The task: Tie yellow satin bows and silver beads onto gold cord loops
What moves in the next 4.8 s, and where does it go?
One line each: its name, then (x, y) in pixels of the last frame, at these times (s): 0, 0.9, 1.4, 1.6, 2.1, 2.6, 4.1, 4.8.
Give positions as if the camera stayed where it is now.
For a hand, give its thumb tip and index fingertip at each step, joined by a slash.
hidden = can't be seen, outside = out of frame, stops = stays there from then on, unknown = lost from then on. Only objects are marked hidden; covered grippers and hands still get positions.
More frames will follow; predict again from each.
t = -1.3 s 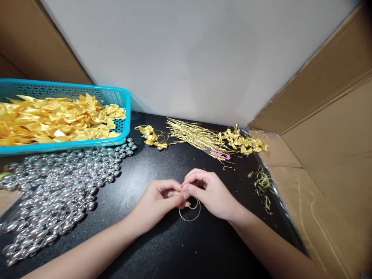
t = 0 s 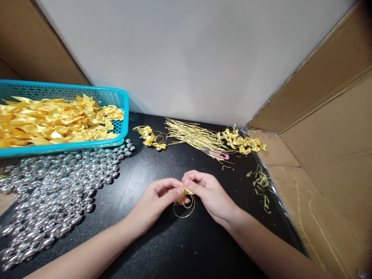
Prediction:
yellow satin bow with gold cord loop: (185, 195) (184, 192) (186, 190) (186, 189) (186, 190) (184, 187) (180, 182) (174, 174)
left hand: (186, 190)/(187, 197) (187, 188)/(186, 193) (187, 189)/(186, 193) (187, 188)/(185, 192) (187, 189)/(186, 192) (182, 184)/(187, 186) (180, 183)/(180, 182) (175, 176)/(173, 177)
right hand: (182, 182)/(184, 188) (183, 180)/(181, 180) (189, 173)/(191, 175) (189, 171)/(189, 174) (203, 160)/(204, 161) (201, 182)/(202, 181) (178, 196)/(186, 179) (200, 169)/(199, 169)

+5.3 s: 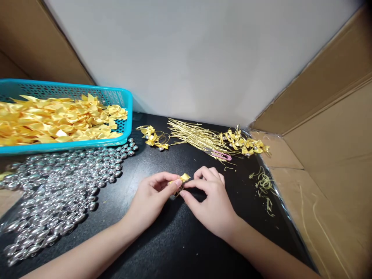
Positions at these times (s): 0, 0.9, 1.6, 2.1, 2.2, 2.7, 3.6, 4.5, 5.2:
yellow satin bow with gold cord loop: (183, 181) (183, 182) (181, 180) (180, 177) (181, 179) (184, 183) (184, 182) (182, 182) (189, 193)
left hand: (183, 182)/(182, 182) (184, 183)/(182, 186) (181, 182)/(180, 184) (180, 180)/(179, 182) (180, 182)/(180, 185) (183, 186)/(184, 189) (183, 186)/(183, 190) (183, 185)/(182, 189) (188, 195)/(188, 203)
right hand: (182, 191)/(181, 191) (186, 188)/(185, 193) (186, 193)/(188, 200) (209, 176)/(203, 181) (203, 178)/(198, 183) (186, 191)/(181, 194) (186, 191)/(185, 195) (189, 188)/(192, 194) (193, 181)/(192, 190)

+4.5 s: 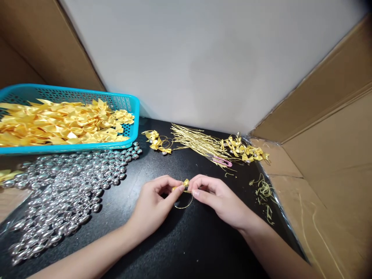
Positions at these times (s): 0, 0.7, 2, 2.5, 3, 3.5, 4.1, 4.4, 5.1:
yellow satin bow with gold cord loop: (185, 186) (191, 198) (191, 200) (193, 202) (190, 195) (188, 194) (186, 187) (184, 186) (186, 188)
left hand: (185, 189)/(185, 193) (190, 200)/(190, 207) (190, 200)/(187, 209) (191, 203)/(189, 214) (189, 197)/(188, 202) (188, 197)/(191, 195) (185, 190)/(186, 191) (183, 189)/(185, 188) (183, 192)/(188, 192)
right hand: (192, 192)/(195, 198) (195, 186)/(195, 194) (196, 190)/(194, 199) (194, 190)/(194, 198) (195, 194)/(195, 201) (192, 201)/(192, 212) (190, 188)/(190, 188) (183, 221)/(186, 228) (181, 199)/(184, 205)

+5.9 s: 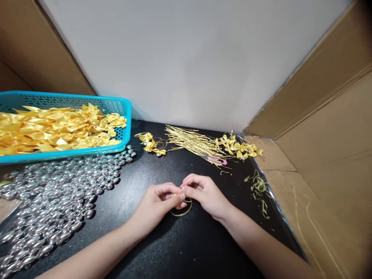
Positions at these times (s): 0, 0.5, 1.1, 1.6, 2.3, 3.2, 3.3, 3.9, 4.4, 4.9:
yellow satin bow with gold cord loop: (181, 201) (182, 199) (183, 202) (187, 194) (187, 193) (189, 196) (189, 196) (189, 195) (186, 191) (181, 185)
left hand: (188, 196)/(187, 199) (185, 195)/(186, 201) (187, 197)/(187, 200) (188, 194)/(187, 197) (187, 192)/(187, 196) (188, 195)/(188, 200) (188, 195)/(188, 199) (187, 193)/(187, 197) (187, 196)/(189, 193) (180, 190)/(184, 186)
right hand: (180, 190)/(182, 192) (180, 189)/(183, 192) (181, 192)/(183, 194) (183, 184)/(185, 185) (187, 177)/(189, 179) (204, 161)/(204, 163) (202, 162)/(202, 164) (216, 160)/(217, 162) (199, 178)/(199, 182) (187, 191)/(187, 194)

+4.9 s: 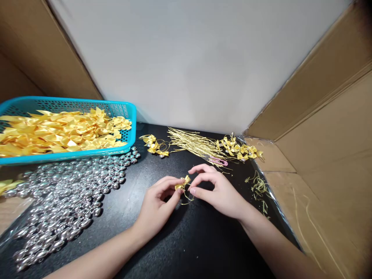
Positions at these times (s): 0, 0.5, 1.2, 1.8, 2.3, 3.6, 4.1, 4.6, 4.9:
yellow satin bow with gold cord loop: (184, 184) (165, 138) (201, 106) (194, 134) (193, 115) (188, 114) (191, 117) (177, 106) (174, 102)
left hand: (183, 190)/(187, 185) (163, 146)/(168, 144) (192, 116)/(207, 113) (210, 134)/(203, 141) (197, 114)/(189, 120) (193, 113)/(187, 120) (197, 116)/(191, 122) (183, 105)/(177, 113) (177, 101)/(174, 108)
right hand: (190, 190)/(189, 193) (201, 197)/(199, 207) (221, 112)/(219, 117) (200, 128)/(198, 131) (191, 125)/(185, 129) (196, 123)/(198, 133) (193, 130)/(189, 133) (185, 142)/(182, 144) (190, 149)/(189, 157)

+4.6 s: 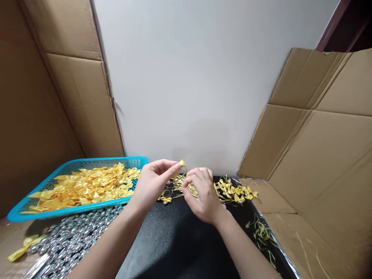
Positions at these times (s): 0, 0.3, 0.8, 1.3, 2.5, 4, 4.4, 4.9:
yellow satin bow with gold cord loop: (181, 165) (180, 164) (192, 174) (193, 176) (190, 181) (194, 172) (188, 167) (193, 171)
left hand: (185, 166)/(181, 169) (181, 164)/(180, 167) (193, 174)/(191, 179) (194, 177)/(193, 180) (196, 180)/(194, 185) (191, 177)/(191, 176) (187, 171)/(187, 170) (191, 176)/(191, 175)
right hand: (187, 188)/(185, 190) (190, 193)/(189, 199) (190, 179)/(185, 191) (189, 180)/(189, 190) (192, 179)/(190, 179) (197, 180)/(195, 184) (193, 182)/(192, 185) (196, 178)/(196, 183)

